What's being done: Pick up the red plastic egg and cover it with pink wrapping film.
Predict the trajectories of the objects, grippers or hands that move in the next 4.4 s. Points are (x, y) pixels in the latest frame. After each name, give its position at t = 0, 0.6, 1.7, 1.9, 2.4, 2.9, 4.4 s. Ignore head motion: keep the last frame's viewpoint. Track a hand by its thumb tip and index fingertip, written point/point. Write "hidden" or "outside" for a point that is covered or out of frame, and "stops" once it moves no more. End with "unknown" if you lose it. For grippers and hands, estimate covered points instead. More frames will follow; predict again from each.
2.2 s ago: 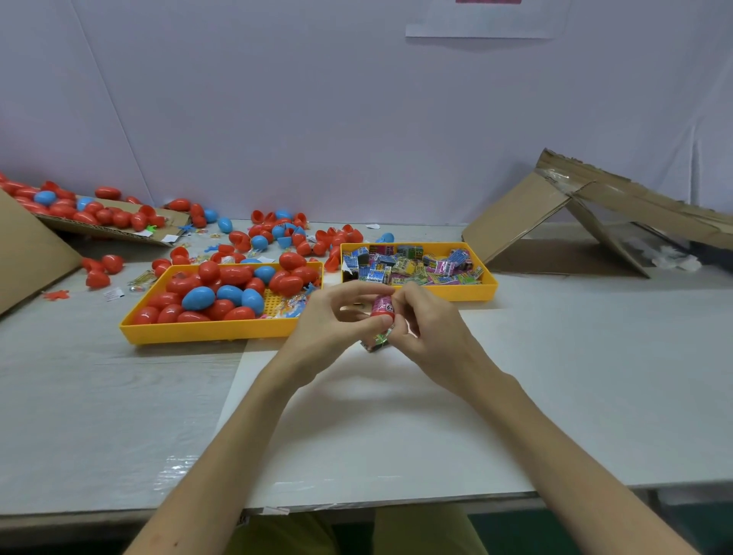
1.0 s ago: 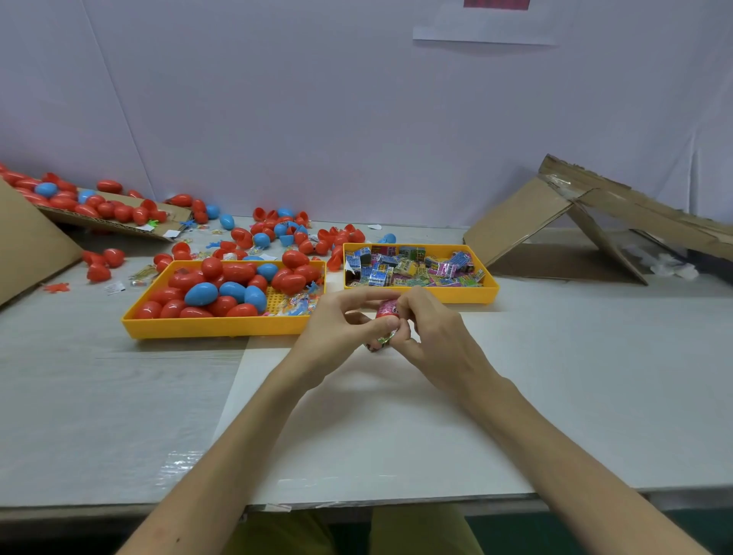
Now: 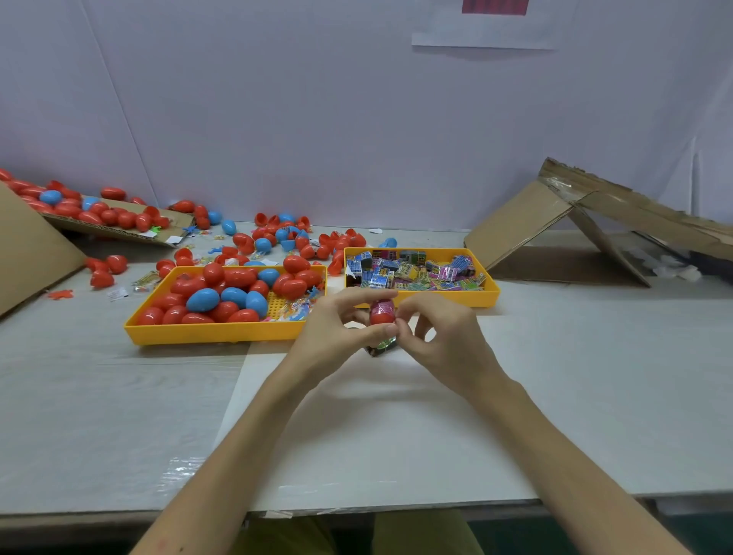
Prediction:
red plastic egg with pink film: (383, 314) (389, 317) (388, 301) (387, 305) (384, 308) (385, 312) (594, 149)
left hand: (398, 325)/(398, 292) (394, 332)/(402, 296) (377, 292)/(386, 284) (376, 300)/(386, 288) (389, 303)/(391, 290) (395, 308)/(397, 304) (384, 345)/(394, 313)
right hand: (400, 320)/(400, 317) (405, 324)/(407, 321) (393, 315)/(391, 287) (391, 319)/(391, 296) (386, 320)/(385, 298) (388, 325)/(389, 301) (552, 158)/(535, 168)

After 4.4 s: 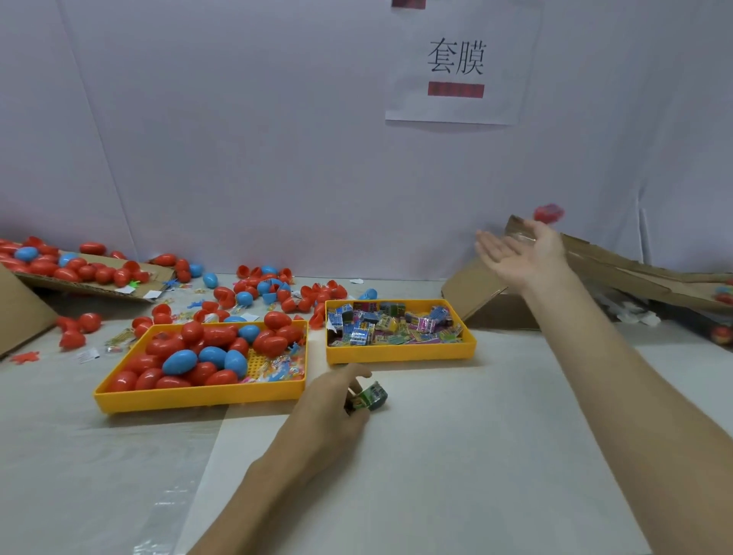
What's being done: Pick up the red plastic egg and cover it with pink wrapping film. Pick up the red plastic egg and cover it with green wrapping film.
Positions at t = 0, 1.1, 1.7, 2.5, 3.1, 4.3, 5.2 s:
green wrapping film: (373, 396) (372, 395) (388, 360) (371, 370) (364, 370) (358, 372) (365, 369)
left hand: (365, 403)/(374, 369) (367, 408)/(367, 375) (365, 358)/(365, 361) (366, 372)/(365, 376) (357, 371)/(353, 377) (349, 375)/(342, 382) (350, 368)/(351, 363)
right hand: (513, 221)/(499, 228) (375, 381)/(382, 388) (394, 350)/(398, 354) (365, 376)/(375, 379) (371, 363)/(370, 358) (361, 373)/(364, 372) (375, 363)/(364, 362)

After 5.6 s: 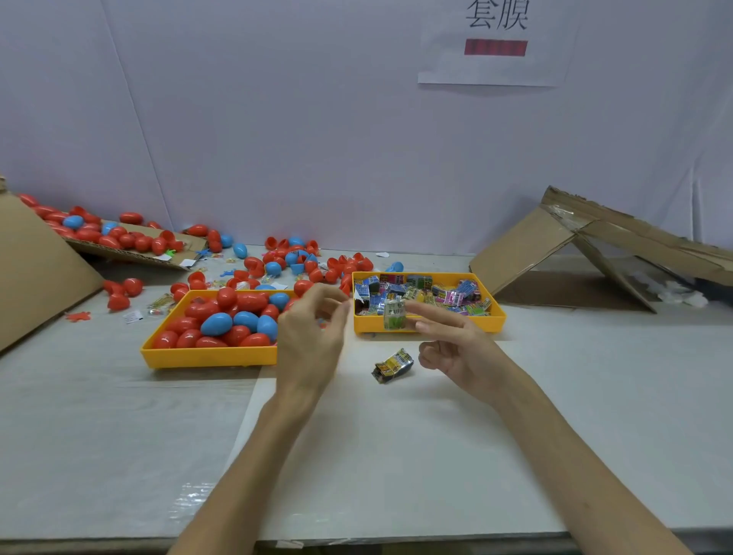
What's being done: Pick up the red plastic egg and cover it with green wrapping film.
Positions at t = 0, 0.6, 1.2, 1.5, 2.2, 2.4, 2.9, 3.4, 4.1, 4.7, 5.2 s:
red plastic egg: (306, 303) (308, 290) (377, 308) (378, 314) (383, 324) (387, 326) (386, 328) stops
green wrapping film: (394, 315) (409, 292) (400, 309) (401, 312) (397, 317) (401, 318) (397, 324) (400, 333) stops
left hand: (349, 303)/(349, 298) (328, 287)/(317, 274) (378, 304)/(376, 300) (380, 308)/(379, 304) (384, 314)/(390, 309) (386, 316)/(390, 312) (390, 321)/(388, 318) (396, 329)/(400, 319) (396, 336)/(398, 314) (394, 341)/(397, 321) (396, 339)/(399, 321)
right hand: (413, 327)/(398, 306) (426, 321)/(415, 286) (424, 323)/(405, 303) (422, 323)/(404, 304) (417, 324)/(399, 312) (417, 322)/(405, 310) (400, 335)/(404, 327) (402, 326)/(401, 320) (405, 320)/(407, 316) (403, 323)/(404, 317) (401, 326)/(401, 319)

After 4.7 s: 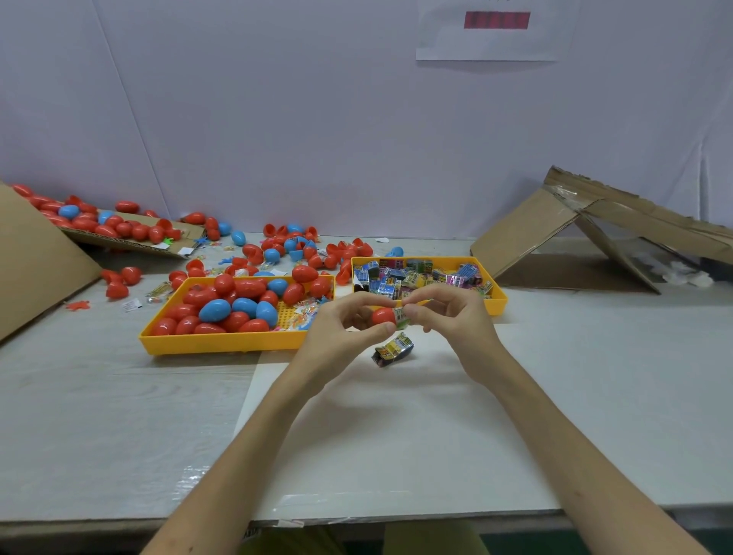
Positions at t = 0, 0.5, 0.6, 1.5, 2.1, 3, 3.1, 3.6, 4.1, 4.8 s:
red plastic egg: (385, 317) (385, 316) (386, 317) (382, 308) (382, 306) stops
green wrapping film: (401, 317) (400, 317) (400, 317) (379, 291) stops
left hand: (393, 324)/(396, 305) (395, 323)/(398, 304) (395, 324)/(398, 304) (377, 304)/(385, 304) (374, 298)/(392, 303) (373, 295)/(403, 294) (373, 293)/(405, 292) stops
right hand: (402, 306)/(403, 300) (401, 310)/(400, 302) (401, 309)/(400, 301) (384, 319)/(392, 292) (395, 312)/(395, 293) (390, 311)/(394, 279) (391, 310)/(393, 282) (392, 312)/(397, 287) (386, 311)/(391, 279) (393, 311)/(397, 286)

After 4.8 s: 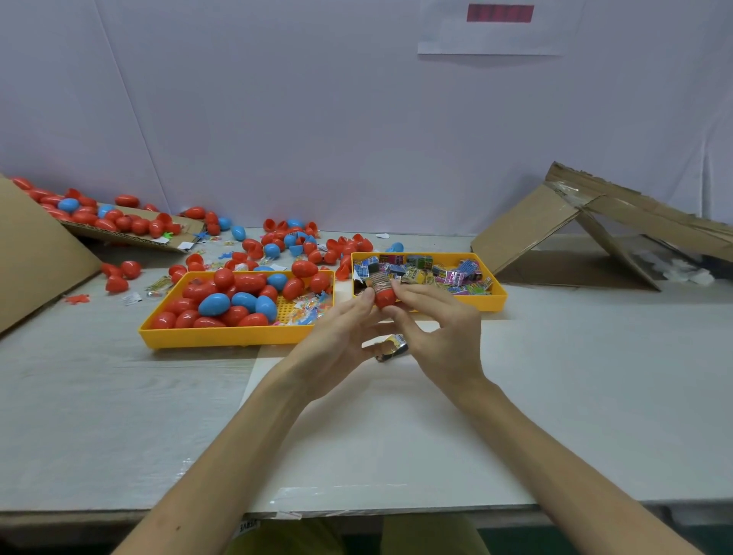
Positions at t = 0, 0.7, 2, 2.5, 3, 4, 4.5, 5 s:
left hand: (376, 284)/(405, 290) (378, 280)/(408, 283) (378, 283)/(410, 297) (382, 291)/(407, 310) (399, 307)/(391, 284) (392, 301)/(382, 276) (393, 306)/(386, 268) (396, 313)/(392, 280)
right hand: (392, 306)/(397, 281) (387, 309)/(390, 278) (404, 294)/(402, 288) (403, 300)/(402, 302) (405, 299)/(405, 303) (402, 300)/(403, 301) (400, 301)/(398, 296) (401, 313)/(403, 314)

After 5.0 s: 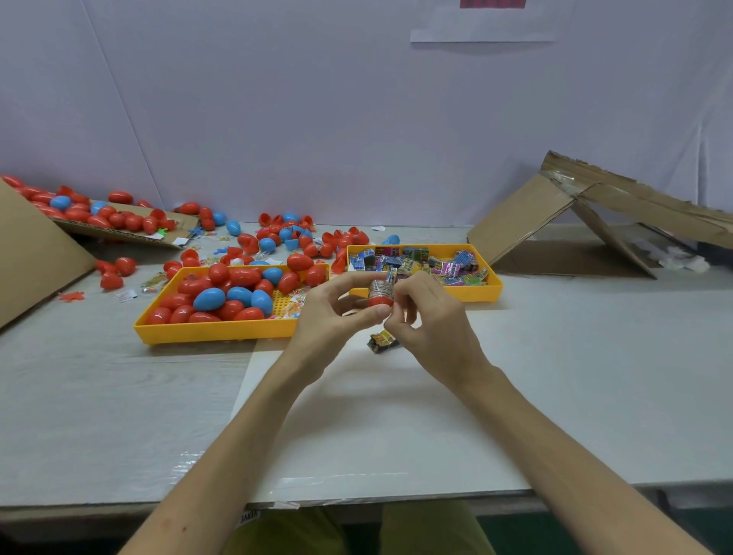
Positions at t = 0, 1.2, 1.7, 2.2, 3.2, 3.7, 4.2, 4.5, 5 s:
green wrapping film: (381, 288) (381, 280) (375, 280) (369, 282) (368, 291) (367, 295) (370, 299) (380, 295) (376, 298)
left hand: (391, 304)/(386, 271) (376, 299)/(380, 273) (370, 295)/(376, 273) (361, 294)/(367, 269) (359, 293)/(364, 272) (360, 286)/(369, 277) (362, 283)/(372, 280) (378, 293)/(382, 280) (389, 310)/(383, 282)

